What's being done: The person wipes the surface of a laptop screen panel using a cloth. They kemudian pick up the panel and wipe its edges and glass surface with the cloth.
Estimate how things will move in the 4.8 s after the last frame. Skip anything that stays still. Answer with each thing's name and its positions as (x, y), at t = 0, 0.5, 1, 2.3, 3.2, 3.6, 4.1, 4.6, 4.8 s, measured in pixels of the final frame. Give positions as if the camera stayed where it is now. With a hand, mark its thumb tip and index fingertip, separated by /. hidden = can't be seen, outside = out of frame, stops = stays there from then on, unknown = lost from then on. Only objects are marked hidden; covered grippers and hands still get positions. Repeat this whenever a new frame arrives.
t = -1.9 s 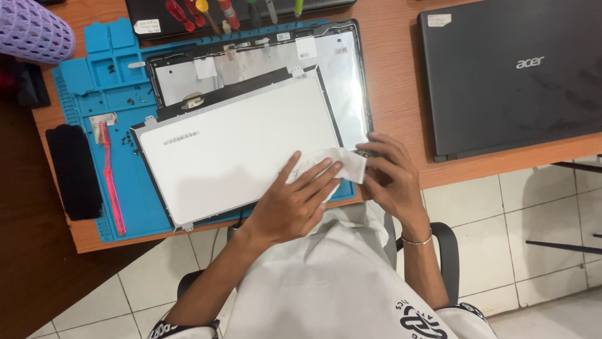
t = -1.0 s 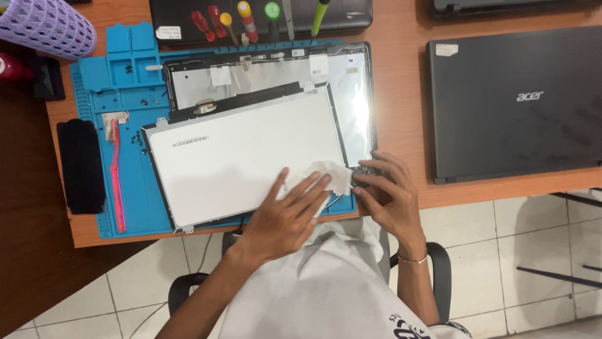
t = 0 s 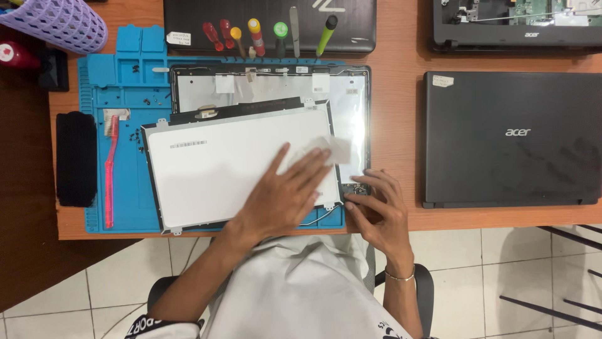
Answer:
white cleaning cloth: (322, 153) (329, 159) (291, 114) (136, 142) (207, 165) (205, 172) (203, 182) (158, 203) (142, 209)
left hand: (314, 197)/(326, 164) (319, 202)/(332, 170) (301, 163)/(298, 127) (170, 179)/(155, 149) (253, 200)/(225, 173) (234, 211)/(216, 185) (233, 218)/(214, 190) (212, 228)/(178, 208) (198, 229)/(162, 211)
right hand: (348, 205)/(347, 197) (349, 204)/(347, 196) (337, 178)/(337, 163) (325, 171)/(324, 159) stops

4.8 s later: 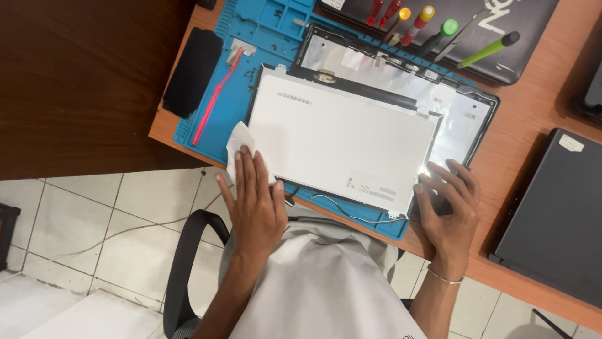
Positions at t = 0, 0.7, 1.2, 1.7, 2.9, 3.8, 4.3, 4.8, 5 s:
white cleaning cloth: (242, 144) (390, 180) (400, 159) (402, 153) (434, 118) (379, 99) (269, 70) (280, 140) (339, 156)
left hand: (278, 185)/(256, 154) (387, 235)/(391, 194) (387, 208)/(396, 174) (391, 204)/(401, 166) (426, 174)/(435, 134) (377, 153)/(380, 113) (289, 120)/(280, 85) (309, 187)/(290, 150) (352, 210)/(343, 171)

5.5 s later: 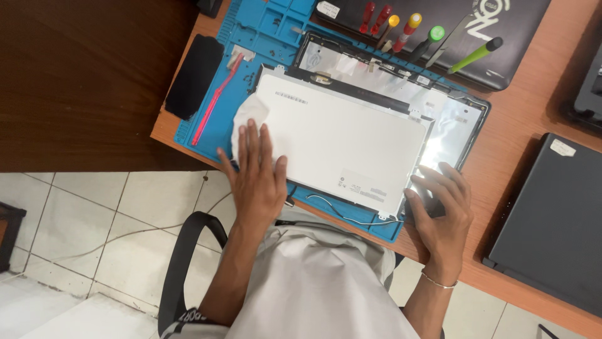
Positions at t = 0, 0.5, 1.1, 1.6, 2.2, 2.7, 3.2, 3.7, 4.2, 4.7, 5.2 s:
white cleaning cloth: (250, 115) (266, 115) (317, 74) (423, 112) (386, 170) (260, 109) (316, 141) (258, 84) (246, 103) (312, 74) (418, 111)
left hand: (285, 158)/(264, 127) (296, 160)/(278, 126) (344, 133)/(327, 93) (411, 171)/(420, 130) (378, 224)/(387, 185) (283, 159)/(272, 124) (325, 190)/(324, 154) (283, 134)/(271, 99) (275, 151)/(260, 117) (331, 130)/(318, 91) (407, 169)/(416, 129)

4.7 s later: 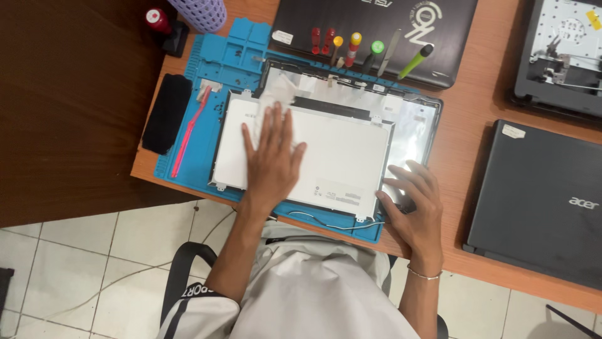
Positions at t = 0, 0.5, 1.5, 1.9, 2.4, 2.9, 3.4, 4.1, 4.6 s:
white cleaning cloth: (277, 94) (378, 115) (351, 172) (295, 154) (314, 142) (254, 120) (282, 99) (384, 154) (353, 203)
left hand: (303, 143)/(286, 109) (378, 170)/(379, 132) (358, 222)/(355, 185) (306, 200)/(299, 168) (333, 192)/(320, 157) (280, 164)/(265, 133) (311, 149)/(290, 115) (376, 202)/(385, 168) (324, 211)/(345, 209)
right hand: (380, 193)/(386, 182) (381, 192)/(387, 180) (384, 192)/(388, 180) (383, 192)/(387, 178) (384, 194)/(388, 180) (383, 194)/(387, 181) (383, 195)/(387, 182) (401, 190)/(395, 180) (402, 185)/(403, 175)

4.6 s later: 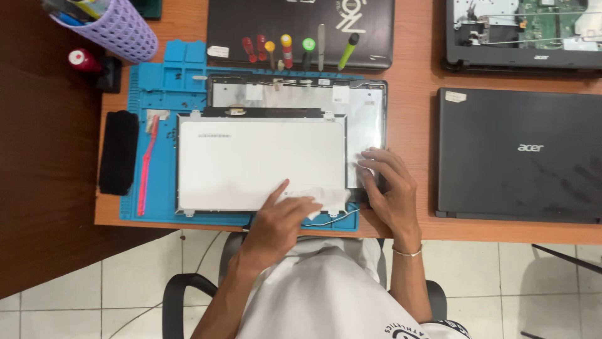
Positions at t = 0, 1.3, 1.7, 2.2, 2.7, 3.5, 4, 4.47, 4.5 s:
white cleaning cloth: (324, 199) (179, 183) (181, 179) (161, 173) (110, 145) (167, 139) (202, 127) (216, 119) (222, 115)
laptop screen panel: (262, 163) (261, 165) (261, 168) (257, 163) (254, 132) (275, 164) (278, 172) (283, 176) (285, 176)
left hand: (298, 214)/(317, 206) (177, 179)/(175, 171) (174, 176)/(180, 172) (155, 170)/(159, 154) (118, 132)/(136, 126) (174, 131)/(180, 137) (200, 124)/(193, 132) (217, 116)/(210, 111) (223, 115)/(217, 108)
right hand: (364, 171)/(362, 161) (346, 171)/(359, 140) (367, 191)/(347, 162) (357, 177)/(341, 159) (367, 134)/(361, 130) (364, 151)/(359, 147) (354, 166)/(363, 172) (350, 160)/(364, 173) (350, 161)/(363, 173)

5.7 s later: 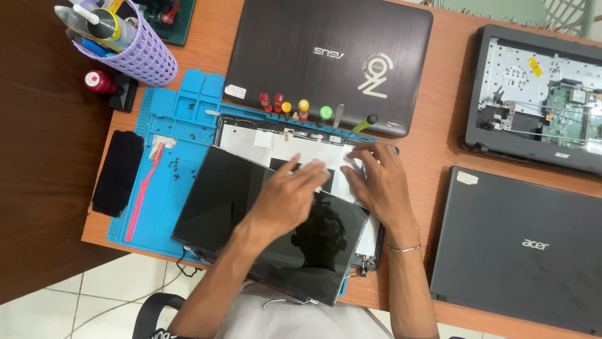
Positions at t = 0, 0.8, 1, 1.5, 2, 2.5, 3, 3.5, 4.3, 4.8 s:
white cleaning cloth: (318, 168) (317, 144) (304, 146) (280, 138) (274, 156) hidden hidden hidden (254, 148) (252, 141)
left hand: (309, 187)/(325, 171) (305, 174)/(321, 152) (302, 177)/(316, 155) (278, 169)/(289, 148) (277, 168)/(287, 141) (277, 171)/(288, 138) (261, 163)/(269, 136) (267, 162)/(272, 137) (265, 157)/(265, 136) (263, 164)/(270, 139)

